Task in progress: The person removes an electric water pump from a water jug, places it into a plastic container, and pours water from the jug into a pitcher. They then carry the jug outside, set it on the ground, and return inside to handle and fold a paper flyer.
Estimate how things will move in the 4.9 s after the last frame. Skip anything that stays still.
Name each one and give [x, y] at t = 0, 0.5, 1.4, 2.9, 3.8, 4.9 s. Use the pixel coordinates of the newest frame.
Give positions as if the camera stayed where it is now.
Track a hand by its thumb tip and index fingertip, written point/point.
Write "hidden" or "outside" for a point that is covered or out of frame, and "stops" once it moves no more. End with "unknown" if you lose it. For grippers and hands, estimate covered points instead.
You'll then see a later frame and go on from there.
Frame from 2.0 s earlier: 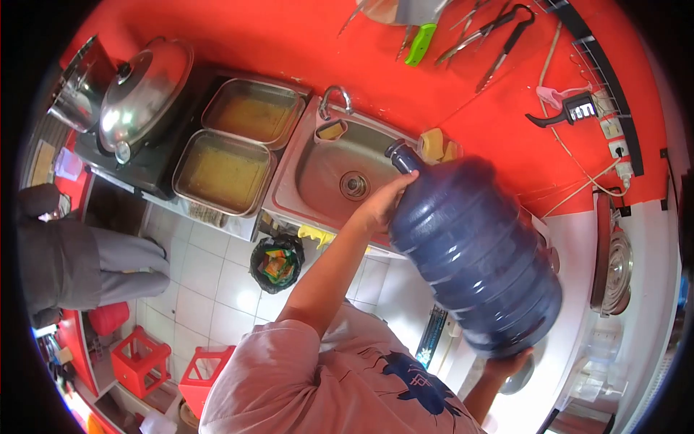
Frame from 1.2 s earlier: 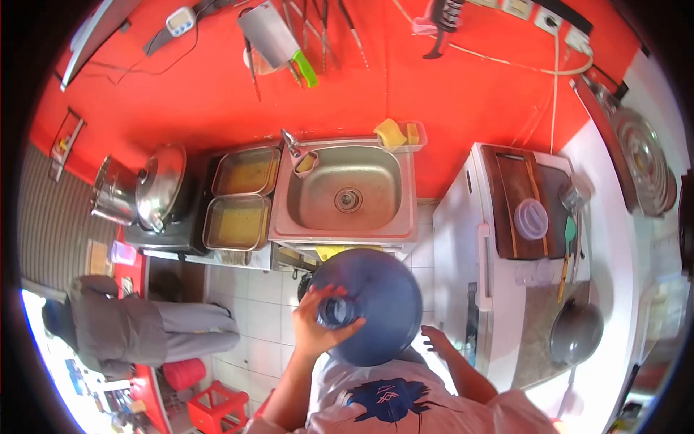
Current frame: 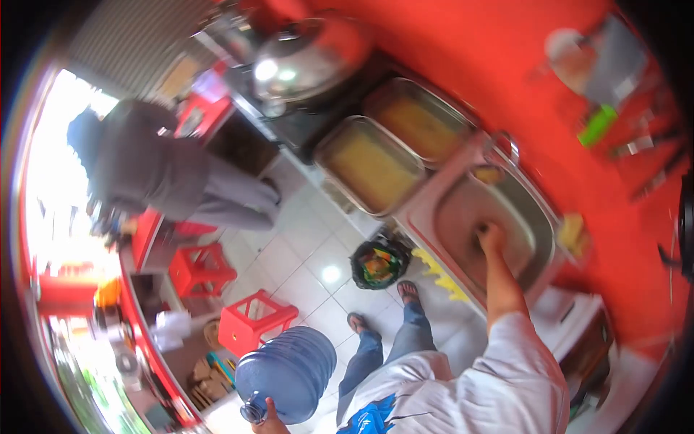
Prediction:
large blue water jug: [285, 375] [304, 407] outside outside outside outside
left hand: [266, 401]/[258, 405] [301, 428]/[285, 433] outside outside outside outside
right hand: [477, 230]/[482, 223] [484, 224]/[489, 219] [315, 371]/[319, 363] outside outside outside

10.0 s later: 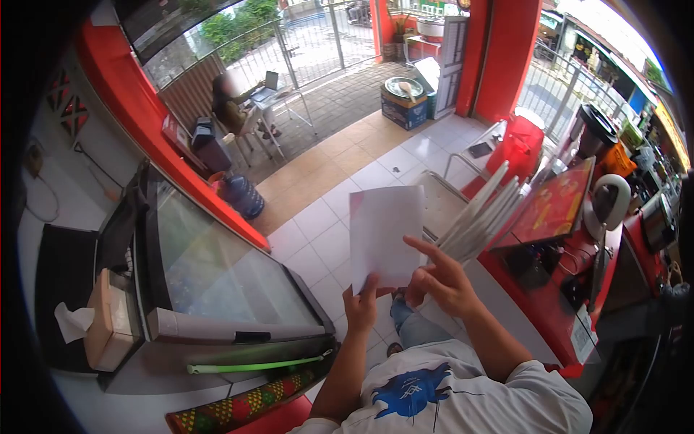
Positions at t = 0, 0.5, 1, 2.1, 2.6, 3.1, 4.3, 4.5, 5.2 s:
red paper flyer with white back: [386, 237] [331, 185] [280, 158] [324, 77] [378, 68] [410, 73] [567, 91] [566, 115] [564, 131]
left hand: [372, 274]/[378, 272] [314, 206]/[320, 214] [275, 165]/[277, 165] [305, 80]/[308, 69] [361, 65]/[365, 55] [400, 59]/[402, 64] [390, 119]/[389, 122] [387, 123]/[387, 124] [393, 117]/[393, 120]
right hand: [421, 273]/[409, 240] [312, 162]/[308, 146] [296, 121]/[297, 114] [344, 73]/[339, 79] [392, 61]/[391, 64] [420, 66]/[420, 71] [586, 113]/[589, 122] [581, 137]/[583, 145] [576, 155]/[579, 159]

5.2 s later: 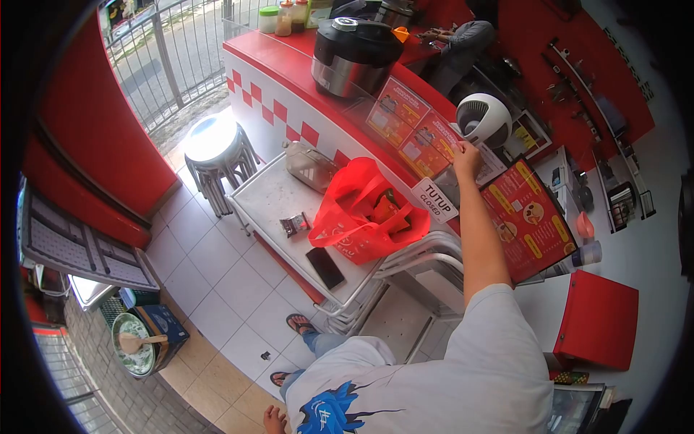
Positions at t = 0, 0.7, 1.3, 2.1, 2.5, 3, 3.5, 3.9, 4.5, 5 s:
red paper flyer with white back: [436, 144] [496, 66] [267, 349] [263, 322] [216, 359] [226, 338] [250, 321] [170, 392] outside outside
left hand: [273, 406]/[268, 402] [261, 396]/[258, 391] [252, 345]/[226, 326] [231, 338]/[235, 337] [215, 376]/[216, 370] [230, 360]/[234, 358] [205, 332]/[211, 320] [191, 428]/[192, 420] outside outside
right hand: [454, 144]/[458, 143] [535, 110]/[533, 110] [280, 346]/[273, 342] [286, 268]/[282, 262] [416, 92]/[421, 89] [273, 277]/[269, 272] [290, 318]/[283, 314] [278, 297]/[275, 301] outside outside

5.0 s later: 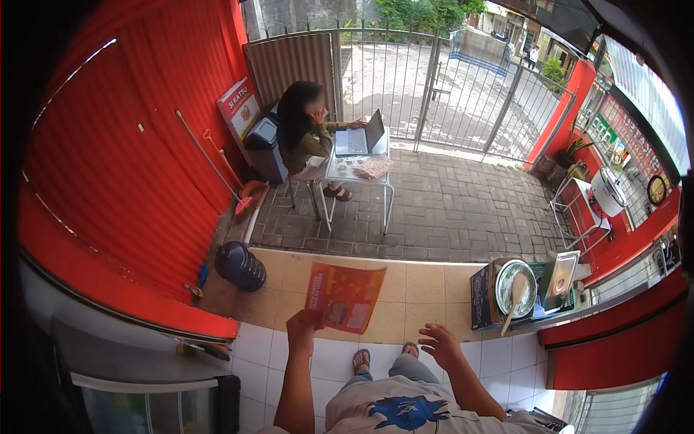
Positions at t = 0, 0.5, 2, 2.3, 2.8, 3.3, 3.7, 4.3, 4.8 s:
red paper flyer with white back: [345, 297] [350, 336] outside outside [287, 415] [267, 423] outside outside hidden
left hand: [317, 312]/[318, 311] [323, 336]/[322, 339] outside outside [291, 412]/[298, 411] [276, 421]/[287, 426] outside outside unknown
right hand: [434, 327]/[426, 326] [364, 325]/[355, 323] outside outside [278, 425]/[305, 431] outside outside outside unknown

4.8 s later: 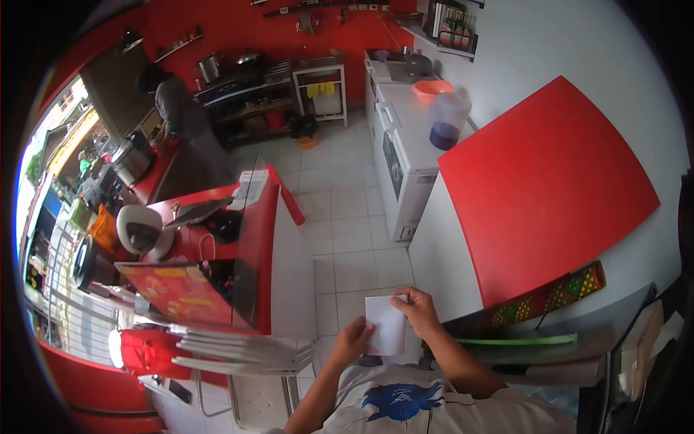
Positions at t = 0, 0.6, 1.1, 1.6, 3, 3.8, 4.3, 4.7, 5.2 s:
red paper flyer with white back: [385, 324] [371, 176] [332, 115] [315, 88] [286, 81] [274, 91] [293, 80] stops
left hand: [372, 323]/[370, 316] [360, 173]/[358, 177] [322, 116]/[321, 120] [308, 88]/[308, 92] [285, 79]/[285, 83] [275, 90]/[274, 93] [292, 87]/[291, 84] [287, 78]/[291, 81] [289, 81]/[290, 84]
right hand: [391, 304]/[391, 299] [385, 160]/[384, 161] [339, 103]/[339, 106] [323, 81]/[322, 85] [290, 79]/[292, 80] [280, 87]/[283, 89] [292, 75]/[289, 77] [295, 78]/[290, 80] [291, 81]/[292, 84]

